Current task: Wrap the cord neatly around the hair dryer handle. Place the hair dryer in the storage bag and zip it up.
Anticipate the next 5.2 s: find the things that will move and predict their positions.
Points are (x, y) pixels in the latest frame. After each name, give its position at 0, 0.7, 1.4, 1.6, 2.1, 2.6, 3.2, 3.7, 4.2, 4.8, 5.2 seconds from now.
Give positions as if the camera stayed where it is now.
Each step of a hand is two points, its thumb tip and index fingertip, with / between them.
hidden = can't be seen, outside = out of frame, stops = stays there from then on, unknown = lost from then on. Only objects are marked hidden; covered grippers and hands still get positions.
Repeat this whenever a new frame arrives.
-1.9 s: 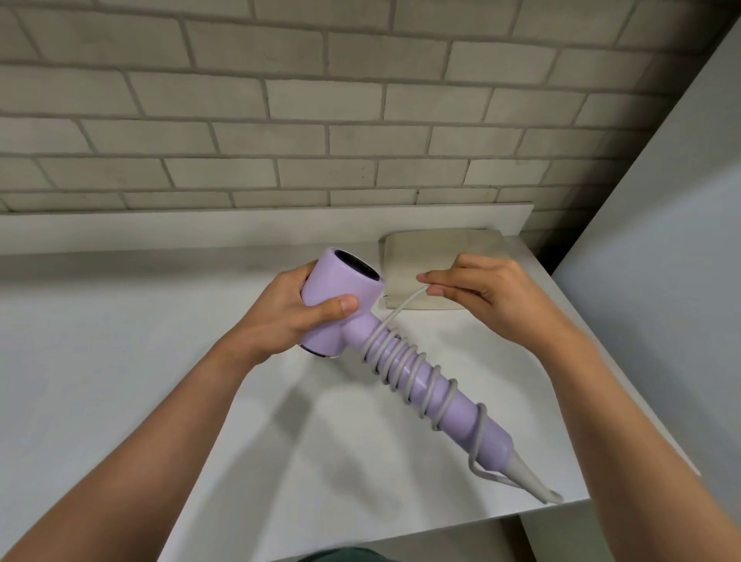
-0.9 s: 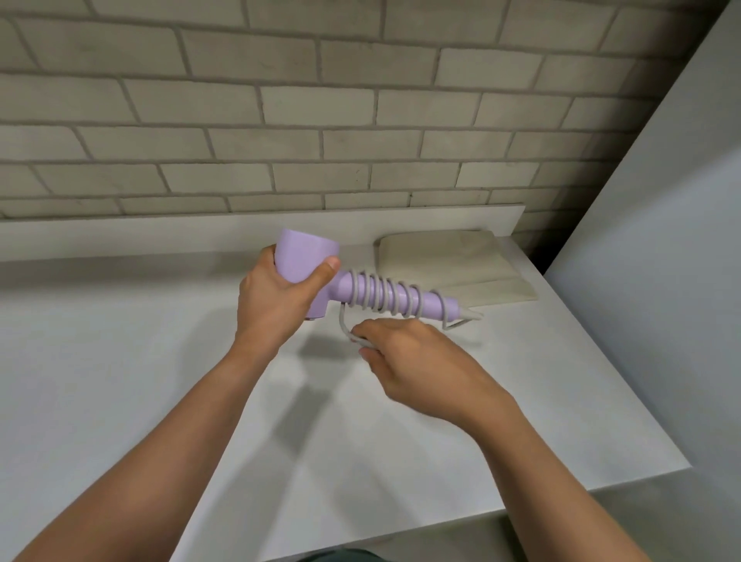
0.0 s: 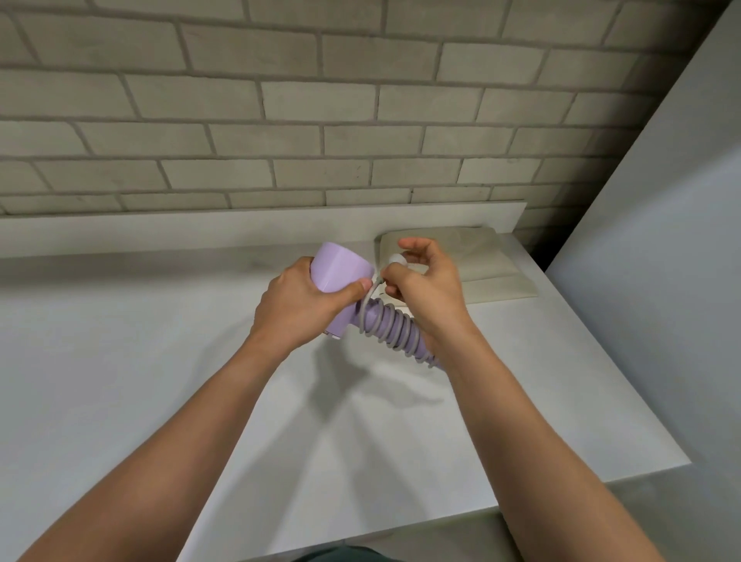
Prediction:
purple hair dryer with gray cord: (368, 314) (353, 307) (359, 308) (366, 301) (360, 356) (356, 367) (362, 369) (359, 364) (358, 386) stops
beige zippered storage bag: (454, 265) (454, 265) (454, 265) (454, 265) (454, 265) (454, 265) (454, 265) (454, 265) (454, 265) (467, 268) (485, 320)
left hand: (369, 280)/(331, 278) (345, 268)/(321, 281) (348, 264)/(330, 292) (321, 233)/(326, 276) (344, 341)/(352, 349) (342, 370)/(341, 358) (347, 360)/(346, 349) (344, 363)/(348, 359) (421, 283)/(424, 271) (422, 294)/(418, 289) (406, 348)/(408, 337)
right hand: (388, 270)/(398, 245) (363, 337)/(357, 281) (383, 327)/(372, 290) (364, 326)/(375, 293) (351, 345)/(347, 353) (351, 357)/(349, 373) (361, 352)/(368, 368) (382, 348)/(383, 347) (530, 286)/(510, 258) (559, 309)/(556, 301) (600, 393)/(594, 383)

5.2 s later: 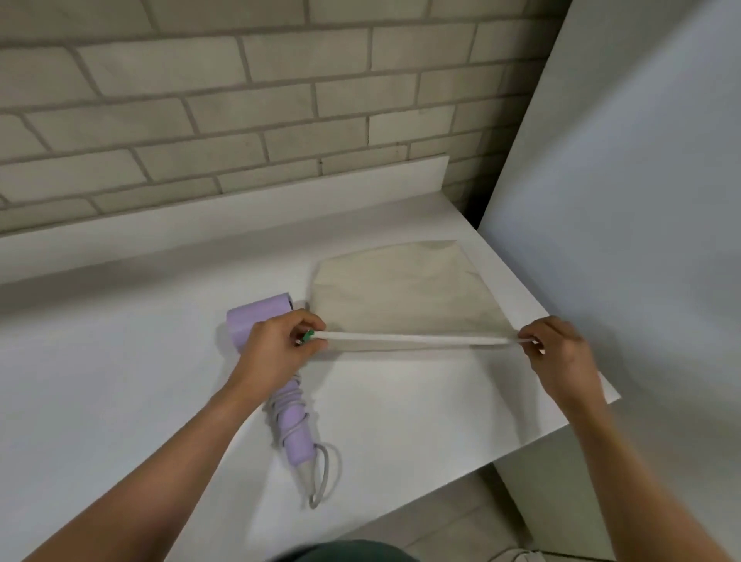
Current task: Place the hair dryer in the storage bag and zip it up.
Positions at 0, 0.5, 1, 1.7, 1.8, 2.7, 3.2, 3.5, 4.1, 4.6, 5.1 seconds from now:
beige zippered storage bag: (406, 297) (402, 314) (402, 320) (392, 314) (391, 315) (390, 319) (389, 329) (386, 339) (391, 339) (384, 329) (387, 326)
left hand: (324, 344)/(323, 332) (329, 357)/(318, 332) (317, 372)/(325, 354) (308, 345)/(313, 346) (304, 342)/(309, 342) (310, 328)/(316, 332) (296, 321)/(313, 326) (338, 321)/(308, 319) (336, 350)/(327, 350) (313, 330)/(331, 321) (297, 317)/(326, 284)
right hand: (532, 348)/(525, 340) (404, 359)/(418, 379) (336, 377)/(335, 386) (457, 367)/(451, 369) (477, 366)/(468, 369) (431, 378)/(428, 350) (439, 358)/(423, 361) (437, 369)/(424, 347) (455, 327)/(434, 316) (451, 336)/(434, 329) (308, 376)/(306, 379)

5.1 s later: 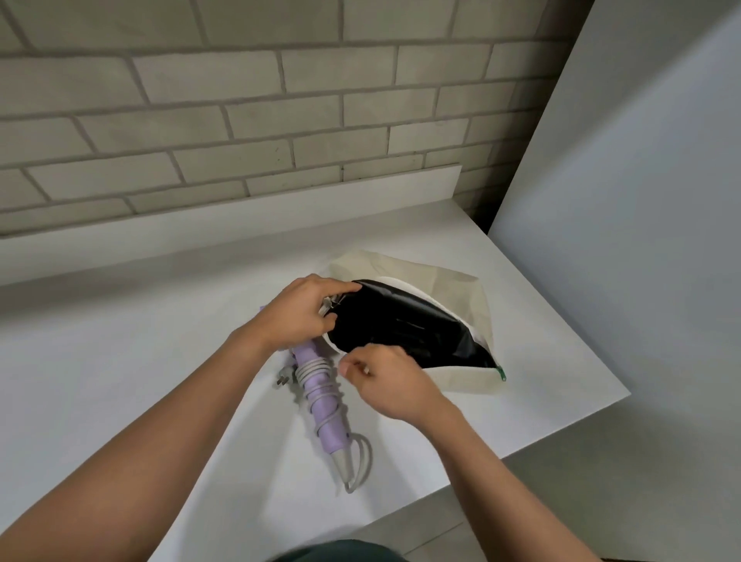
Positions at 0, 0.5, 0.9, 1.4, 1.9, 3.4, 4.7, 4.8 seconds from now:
purple hair dryer with gray cord: (313, 372) (310, 360) (310, 364) (317, 368) (367, 400) (389, 357) hidden hidden
beige zippered storage bag: (415, 323) (405, 318) (400, 320) (403, 323) (405, 321) (385, 336) (372, 320) (373, 316)
left hand: (331, 313)/(359, 282) (323, 303)/(351, 274) (313, 302)/(341, 274) (310, 310)/(339, 277) (317, 320)/(346, 277) (296, 406)/(338, 359) (287, 382)/(304, 325) (284, 380)/(305, 325)
right hand: (345, 367)/(341, 371) (279, 363)/(309, 341) (286, 371)/(313, 330) (296, 382)/(319, 358) (355, 425)/(367, 418) (394, 315)/(404, 329) unknown

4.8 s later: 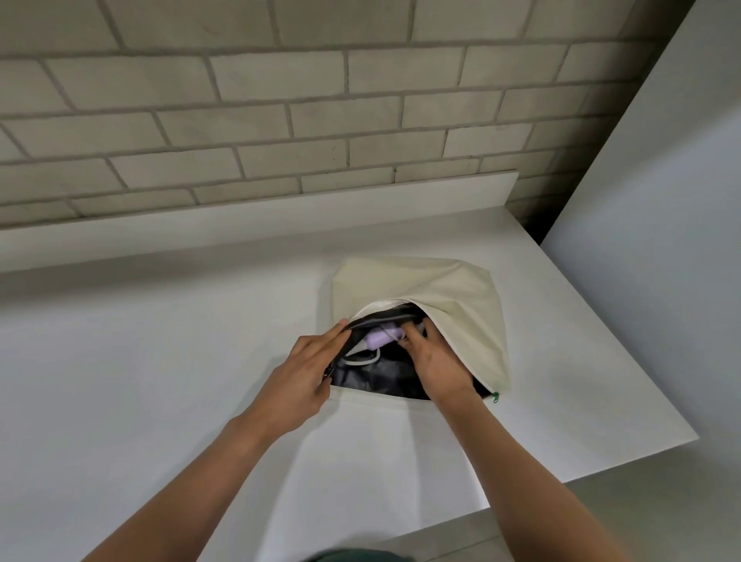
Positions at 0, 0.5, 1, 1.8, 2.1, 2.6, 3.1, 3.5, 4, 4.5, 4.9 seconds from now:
beige zippered storage bag: (418, 323) (433, 327) (429, 328) (421, 320) (420, 336) (421, 340) (423, 342) (432, 345) (429, 347) (430, 348) (429, 356)
left hand: (325, 379)/(350, 326) (349, 378)/(362, 319) (344, 355)/(352, 298) (312, 349)/(302, 339) (332, 378)/(337, 350) (548, 405)/(528, 397) (524, 388)/(521, 404) (439, 398)/(442, 408) (414, 408)/(422, 419) (343, 417)/(348, 426) (311, 422)/(311, 434)

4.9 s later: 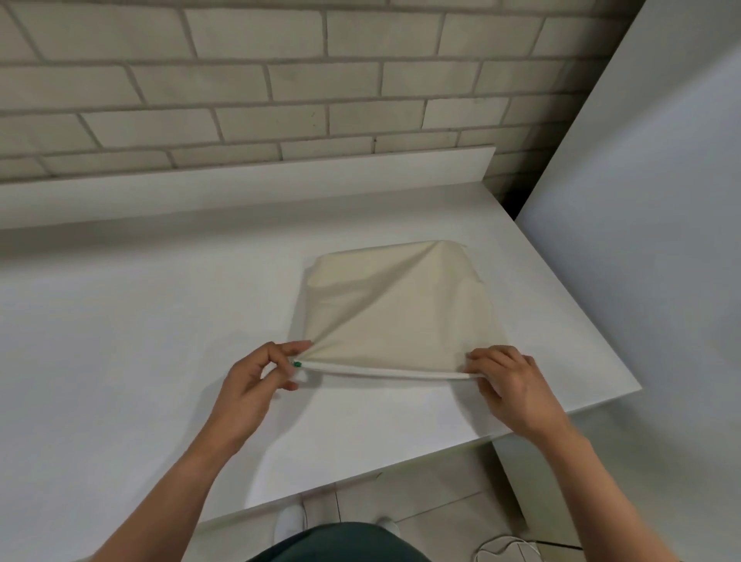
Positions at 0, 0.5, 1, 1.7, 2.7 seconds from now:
beige zippered storage bag: (401, 312) (404, 323) (407, 320) (412, 280) (420, 211)
left hand: (287, 369)/(287, 379) (300, 358)/(293, 366) (369, 370)/(313, 290) (370, 301)/(354, 294) (396, 229)/(370, 222)
right hand: (484, 384)/(470, 369) (478, 365)/(482, 356) (467, 362)/(508, 282) (462, 318)/(482, 258) (458, 237)/(477, 186)

